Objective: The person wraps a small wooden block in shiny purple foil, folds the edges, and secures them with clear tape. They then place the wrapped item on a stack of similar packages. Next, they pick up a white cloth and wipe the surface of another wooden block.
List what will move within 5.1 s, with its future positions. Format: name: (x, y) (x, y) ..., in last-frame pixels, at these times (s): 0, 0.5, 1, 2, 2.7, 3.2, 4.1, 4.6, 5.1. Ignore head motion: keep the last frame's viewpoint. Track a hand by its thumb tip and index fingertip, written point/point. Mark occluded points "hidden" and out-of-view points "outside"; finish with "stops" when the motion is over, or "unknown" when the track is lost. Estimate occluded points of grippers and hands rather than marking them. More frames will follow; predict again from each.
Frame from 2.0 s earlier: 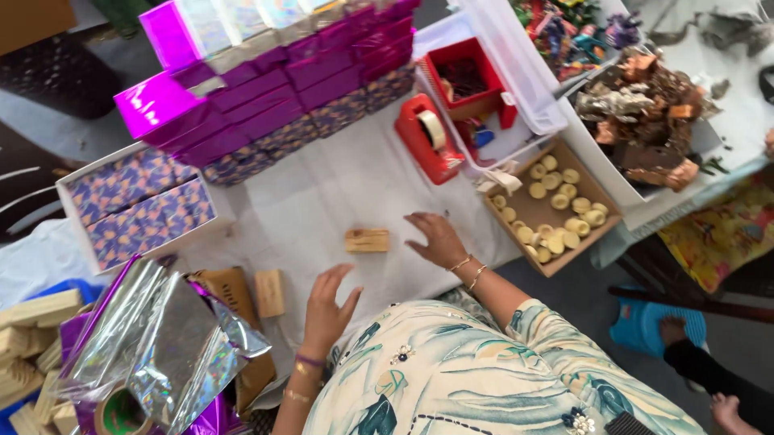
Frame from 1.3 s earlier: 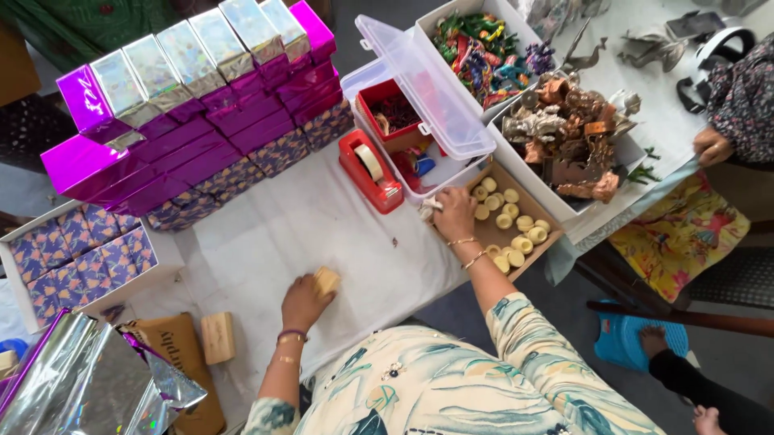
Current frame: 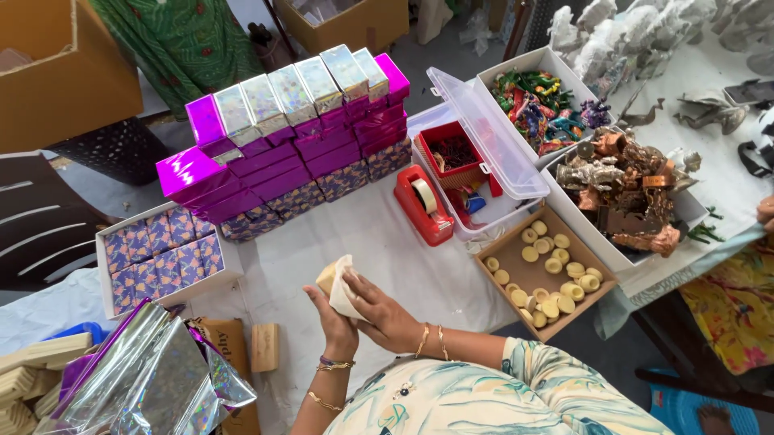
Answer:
small wooden block: (329, 280) (323, 287) (318, 289) (348, 307) (323, 289) (334, 283) (314, 278) (318, 271) (326, 280)
white cloth: (345, 290) (341, 287) (333, 284) (339, 277) (335, 281) (337, 262) (339, 288) (344, 285) (335, 267)
left hand: (307, 290)/(338, 267) (303, 296)/(318, 263) (308, 290)/(323, 270) (325, 304)/(336, 280) (315, 300)/(318, 271) (324, 299)/(325, 267) (294, 291)/(302, 260) (299, 282)/(310, 254) (321, 294)/(325, 263)
right hand: (356, 322)/(340, 297) (348, 310)/(338, 271) (343, 306)/(332, 263) (344, 296)/(336, 249) (338, 301)/(334, 263) (336, 278)/(331, 260) (339, 308)/(333, 277) (342, 304)/(336, 270) (344, 287)/(336, 246)

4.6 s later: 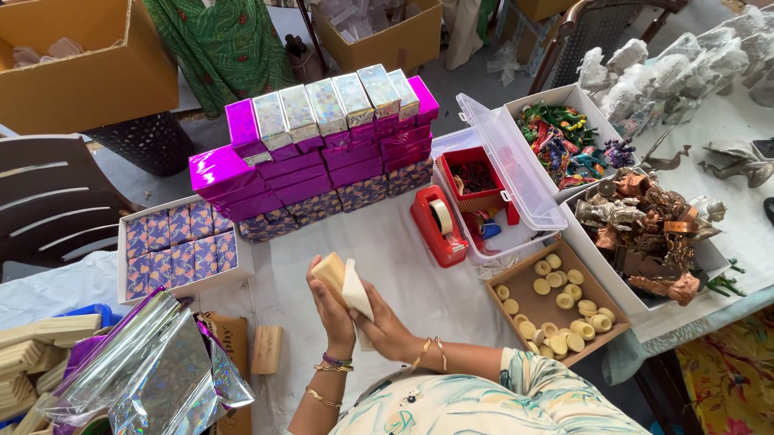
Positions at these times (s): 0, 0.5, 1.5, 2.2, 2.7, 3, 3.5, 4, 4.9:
small wooden block: (331, 275) (339, 286) (363, 309) (352, 296) (363, 301) (331, 267) (333, 270) (371, 289) (369, 301)
white cloth: (356, 292) (349, 274) (350, 260) (353, 264) (356, 255) (352, 282) (353, 284) (373, 256) (402, 258)
left hand: (312, 285)/(324, 258) (332, 299)/(337, 269) (341, 299)/(344, 270) (339, 292)/(345, 262) (344, 290)/(348, 259) (310, 279)/(317, 244) (324, 284)/(334, 256) (389, 294)/(367, 267) (381, 315)/(370, 291)
right hand: (352, 311)/(350, 276) (355, 294)/(351, 253) (350, 279)/(350, 240) (352, 284)/(351, 247) (350, 271)/(350, 239) (348, 300)/(349, 262) (352, 302)/(357, 265) (379, 243)/(358, 251) (395, 254)/(393, 251)

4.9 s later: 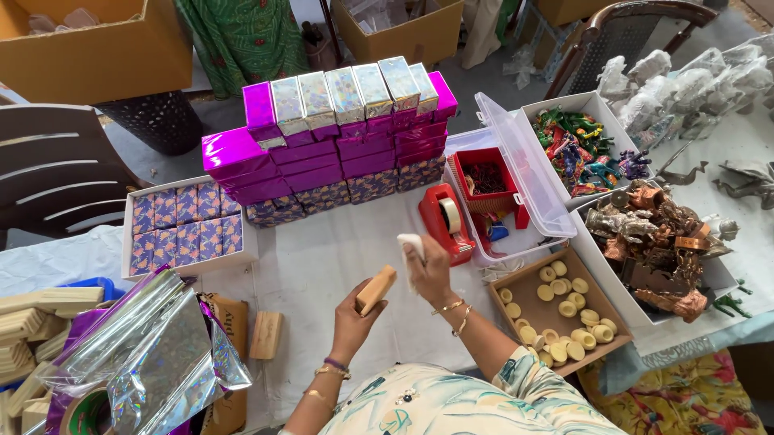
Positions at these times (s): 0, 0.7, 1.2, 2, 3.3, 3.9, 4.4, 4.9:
small wooden block: (375, 290) (383, 294) (387, 297) (400, 280) (393, 277) (387, 283) stops
white cloth: (411, 249) (379, 281) (389, 278) (386, 283) (385, 285) (403, 264) (395, 272) (411, 254)
left hand: (387, 305)/(376, 280) (394, 324)/(374, 295) (390, 308)/(381, 290) (388, 308)/(382, 304) (381, 306)/(375, 302) (387, 305)/(373, 298) stops
right hand: (405, 245)/(403, 241) (377, 285)/(372, 266) (388, 278)/(392, 270) (388, 294)/(381, 281) (384, 296)/(380, 287) (400, 276)/(394, 258) (390, 278)/(389, 258) (406, 262)/(404, 251)

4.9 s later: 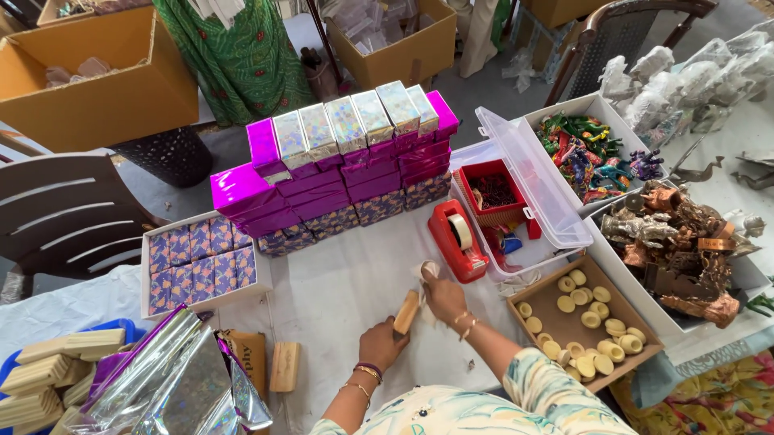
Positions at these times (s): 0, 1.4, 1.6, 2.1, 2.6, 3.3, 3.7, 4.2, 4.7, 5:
small wooden block: (406, 312) (402, 316) (409, 304) (408, 305) (410, 304) (408, 318) (415, 294) (401, 295) (397, 325) (403, 329)
white cloth: (428, 278) (415, 294) (404, 313) (404, 317) (409, 316) (416, 317) (439, 307) (437, 309) (388, 294) (396, 284)
left hand: (408, 334)/(394, 327) (408, 335)/(393, 327) (399, 336)/(392, 331) (403, 339)/(395, 325) (407, 335)/(398, 325) (407, 335)/(401, 327) (414, 328)/(389, 290) (408, 300)/(397, 284) (378, 307)/(377, 286) (384, 314)/(389, 298)
right hand: (424, 287)/(421, 276) (413, 304)/(409, 287) (406, 326)/(396, 306) (409, 323)/(399, 304) (412, 319)/(402, 298) (420, 315)/(413, 304) (440, 302)/(438, 289) (439, 297)/(437, 287) (393, 313)/(396, 274) (399, 300)/(405, 264)

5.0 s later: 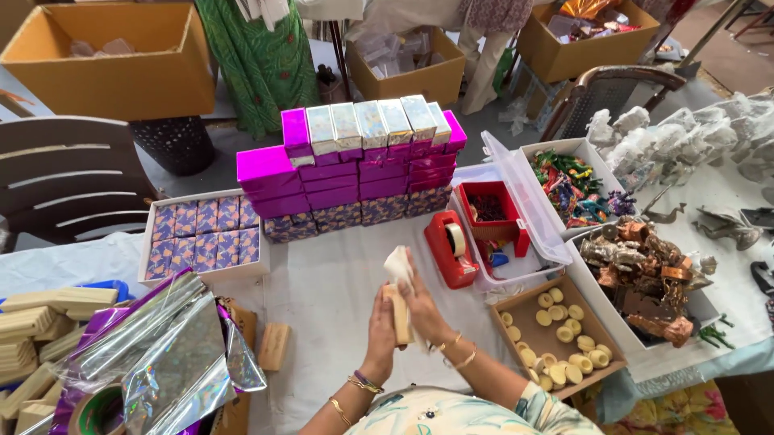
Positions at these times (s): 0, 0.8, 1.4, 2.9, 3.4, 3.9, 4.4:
small wooden block: (398, 314) (347, 289) (344, 286) (335, 289) (342, 275) (353, 284) (371, 306)
white cloth: (399, 268) (362, 301) (362, 289) (348, 310) (356, 296) (371, 289) (383, 270)
left hand: (383, 296)/(386, 285) (342, 291)/(346, 275) (341, 288)/(339, 271) (323, 294)/(329, 278) (330, 281)/(332, 264) (351, 288)/(350, 269) (351, 296)/(360, 275)
right hand: (401, 282)/(408, 251) (366, 319)/(368, 284) (359, 303)/(364, 264) (347, 329)/(340, 291) (357, 322)/(347, 283) (367, 302)/(375, 268) (393, 260)/(377, 253)

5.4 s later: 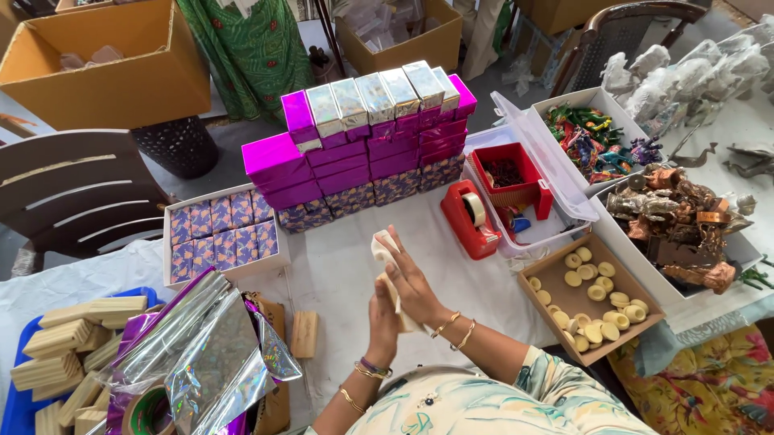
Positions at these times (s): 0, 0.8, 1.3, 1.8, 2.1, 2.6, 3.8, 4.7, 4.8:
small wooden block: (388, 291) (366, 280) (355, 268) (355, 268) (355, 267) (381, 279) (400, 263) (395, 293) (392, 297)
white cloth: (386, 254) (366, 268) (361, 292) (363, 269) (355, 275) (387, 259) (378, 283) (402, 263) (390, 274)
left hand: (378, 282)/(401, 275) (348, 277)/(372, 264) (336, 274)/(362, 267) (357, 284)/(372, 268) (351, 286)/(360, 267) (378, 288)/(390, 272) (393, 297)/(384, 277) (404, 305)/(397, 272) (399, 307)/(395, 274)
right hand: (388, 266)/(378, 238) (369, 284)/(365, 245) (365, 312)/(356, 276) (369, 286)/(360, 254) (363, 292)/(346, 264) (400, 257)/(381, 253) (370, 311)/(357, 298) (396, 264)/(390, 249) (391, 277)/(376, 263)

